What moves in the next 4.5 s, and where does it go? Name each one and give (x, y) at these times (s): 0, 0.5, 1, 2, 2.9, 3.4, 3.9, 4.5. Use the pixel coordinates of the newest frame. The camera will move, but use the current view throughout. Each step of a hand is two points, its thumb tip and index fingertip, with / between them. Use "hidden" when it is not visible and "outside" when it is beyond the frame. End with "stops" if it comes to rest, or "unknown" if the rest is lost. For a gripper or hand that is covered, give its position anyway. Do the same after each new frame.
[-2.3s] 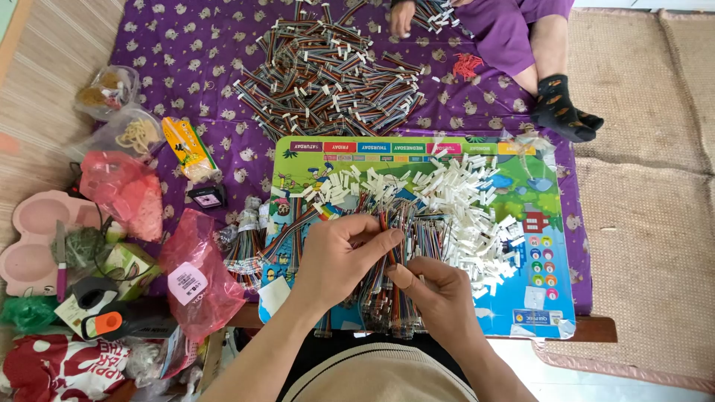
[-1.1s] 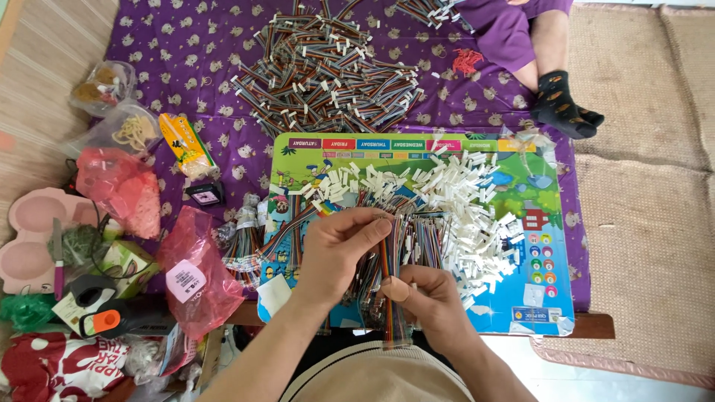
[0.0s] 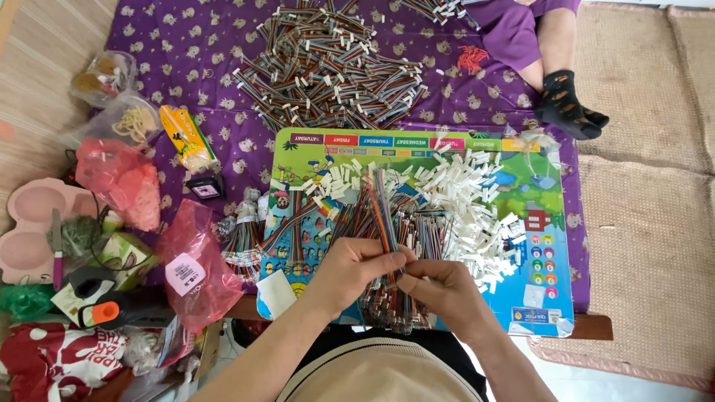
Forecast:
multicolored ribbon cable: (383, 223) (377, 269) (386, 293) (385, 300) (383, 307) (382, 306) (382, 304) (381, 300)
left hand: (405, 259)/(415, 254) (379, 218)/(393, 219) (412, 261)/(418, 272) (411, 272)/(411, 284) (411, 280)/(418, 280) (411, 282)/(414, 288) (413, 273)/(411, 287) (412, 263)/(419, 272)
right hand: (400, 278)/(406, 294) (390, 316)/(381, 319) (417, 246)/(405, 245) (419, 252)/(437, 287) (414, 259)/(411, 277) (404, 256)/(394, 257) (399, 251)/(392, 249) (404, 242)/(397, 243)

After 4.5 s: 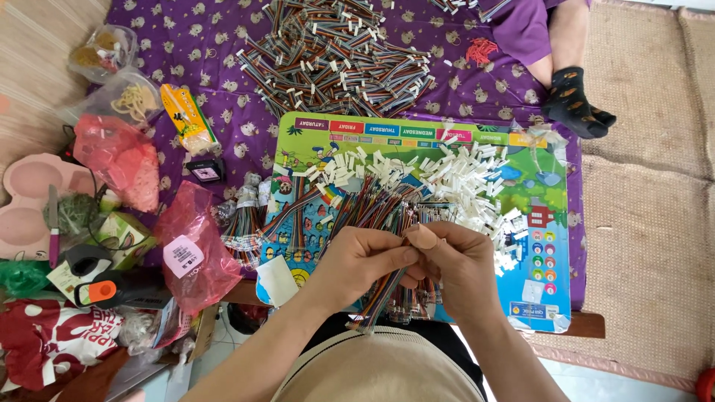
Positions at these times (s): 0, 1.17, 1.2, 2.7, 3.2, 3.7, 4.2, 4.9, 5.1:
multicolored ribbon cable: (385, 287) (374, 280) (375, 280) (363, 295) (353, 299) (332, 295) (331, 291) (332, 286) (333, 283)
handful of white plastic connectors: hidden hidden hidden (426, 291) (433, 278) (443, 276) (441, 275) (438, 271) (439, 269)
small white plastic connector: hidden hidden hidden (405, 259) (398, 282) (403, 279) (401, 280) (399, 274) (402, 268)
left hand: (419, 252)/(425, 261) (403, 245)/(408, 260) (404, 245)/(408, 262) (400, 273)/(410, 276) (396, 296)/(396, 307) (393, 288)/(386, 301) (390, 287)/(385, 299) (390, 282)/(380, 295) (394, 276)/(383, 290)
right hand: (411, 231)/(403, 231) (406, 221)/(397, 223) (405, 221)/(395, 223) (405, 264)/(399, 253) (403, 286)/(391, 276) (416, 283)/(402, 271) (413, 283)/(398, 270) (411, 281)/(401, 266) (413, 273)/(403, 260)

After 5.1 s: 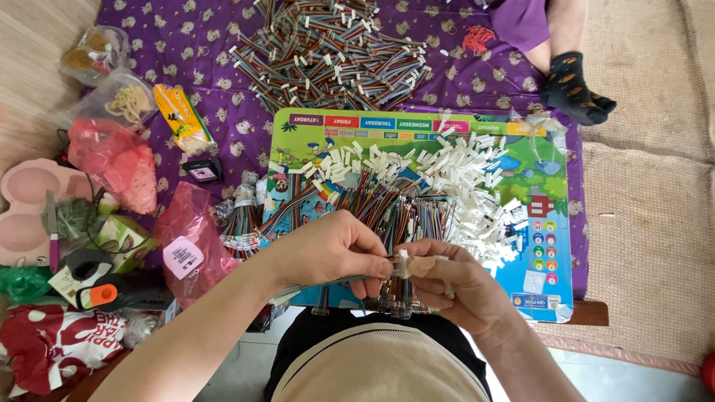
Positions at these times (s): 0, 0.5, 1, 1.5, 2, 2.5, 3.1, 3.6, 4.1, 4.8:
multicolored ribbon cable: (333, 280) (329, 279) (334, 281) (338, 282) (346, 273) (357, 259) (357, 258) (297, 194) (318, 184) (318, 184)
handful of white plastic connectors: (440, 262) (440, 264) (440, 263) (443, 262) (434, 262) (438, 254) (434, 250) (455, 250) (451, 258) (422, 292)
small white plastic connector: (402, 262) (399, 267) (402, 265) (403, 265) (404, 255) (409, 242) (402, 242) (304, 169) (310, 152) (310, 152)
left hand: (394, 271)/(383, 286) (391, 276)/(379, 290) (391, 274)/(382, 285) (393, 274)/(387, 286) (386, 262)/(370, 289) (394, 255)/(375, 272) (389, 255)/(375, 267) (304, 192)/(293, 175) (341, 240)/(333, 240) (376, 231)/(402, 243)
right hand: (414, 267)/(403, 254) (412, 274)/(402, 259) (409, 269)/(398, 254) (405, 271)/(401, 263) (397, 261)/(394, 259) (403, 253)/(401, 245) (402, 251)/(399, 246) (460, 202)/(437, 221) (441, 227)/(424, 216) (403, 263)/(414, 288)

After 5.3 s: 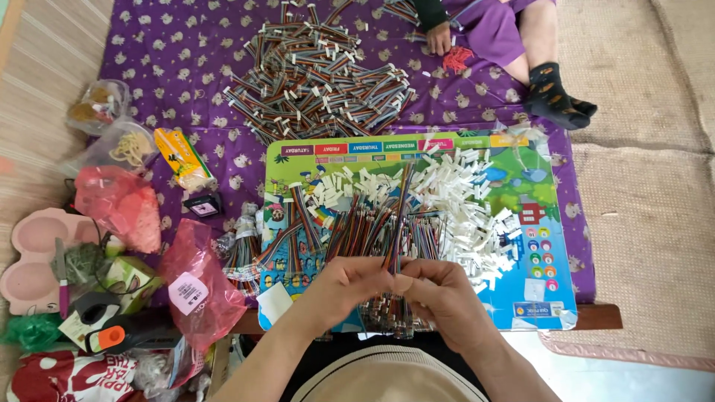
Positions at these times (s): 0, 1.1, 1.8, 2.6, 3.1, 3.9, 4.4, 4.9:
multicolored ribbon cable: (398, 229) (360, 234) (379, 276) (374, 295) (369, 300) (371, 300) (372, 303) (369, 306)
left hand: (396, 276)/(408, 284) (368, 234)/(382, 228) (390, 246)/(401, 250) (407, 269)/(415, 278) (402, 267)/(410, 277) (405, 272)/(412, 279) (402, 273)/(413, 278) (402, 277)/(411, 281)
right hand: (392, 277)/(403, 298) (383, 291)/(397, 311) (416, 283)/(395, 280) (414, 242)/(402, 249) (409, 239)/(422, 272) (411, 248)/(419, 273) (420, 251)/(430, 285) (418, 252)/(431, 287)

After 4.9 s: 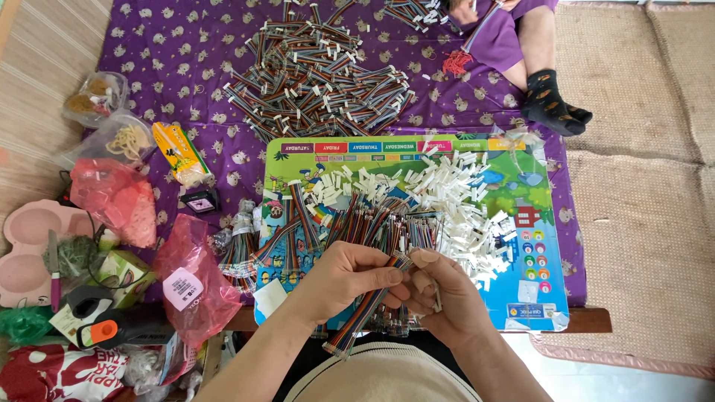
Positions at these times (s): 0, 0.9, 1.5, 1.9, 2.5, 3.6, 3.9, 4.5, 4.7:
multicolored ribbon cable: (369, 305) (365, 302) (366, 299) (366, 299) (368, 299) (364, 293) (364, 313) (350, 297) (344, 300)
handful of white plastic connectors: (436, 297) hidden hidden (426, 299) (428, 300) (421, 297) (413, 275) (421, 267) (425, 273)
left hand: (402, 276)/(410, 281) (402, 267)/(410, 282) (401, 267)/(406, 274) (401, 275)/(404, 290) (402, 279)/(406, 291) (391, 273)/(397, 282) (399, 291)/(407, 293) (389, 284)/(393, 290) (390, 301)/(392, 308)
right hand: (417, 253)/(430, 287) (408, 247)/(393, 255) (411, 246)/(411, 271) (411, 251)/(402, 266) (409, 252)/(424, 291) (405, 246)/(411, 287) (418, 261)/(401, 238) (404, 278)/(392, 253) (404, 287)/(396, 273)

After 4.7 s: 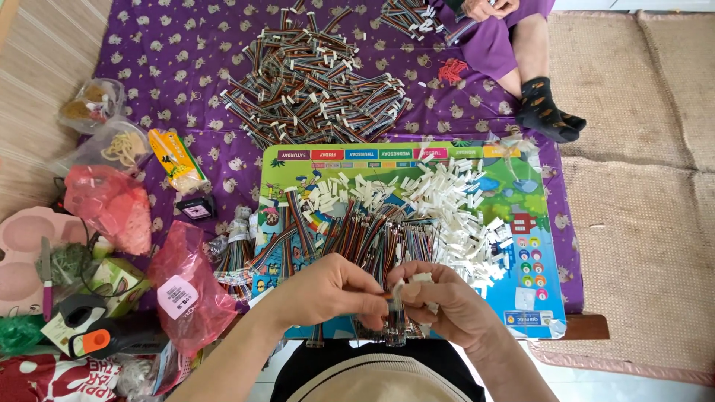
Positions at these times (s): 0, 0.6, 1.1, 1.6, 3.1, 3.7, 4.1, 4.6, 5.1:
multicolored ribbon cable: (341, 307) (330, 307) (329, 306) (327, 304) (342, 290) (292, 223) stops
multicolored ribbon cable: hidden hidden hidden hidden hidden hidden (327, 260) (351, 270) (379, 287)
handful of white plastic connectors: (421, 279) (429, 281) (429, 282) (423, 280) (412, 282) (428, 264) (434, 278) hidden hidden
small white plastic connector: (398, 288) (395, 286) (394, 287) (392, 286) (386, 278) (295, 195) stops
left hand: (386, 309)/(389, 316) (384, 301)/(380, 313) (384, 300)/(378, 311) (382, 296)/(376, 309) (375, 289)/(359, 305) (330, 244)/(333, 242) (335, 268)/(322, 267) (340, 269)/(341, 280) (372, 289)/(376, 302)
right hand: (401, 293)/(393, 279) (406, 289)/(396, 282) (408, 291)/(394, 280) (402, 291)/(394, 281) (386, 282)/(387, 283) (405, 262)/(399, 263) (426, 253)/(415, 245) (363, 277)/(357, 295) (389, 292)/(398, 314)

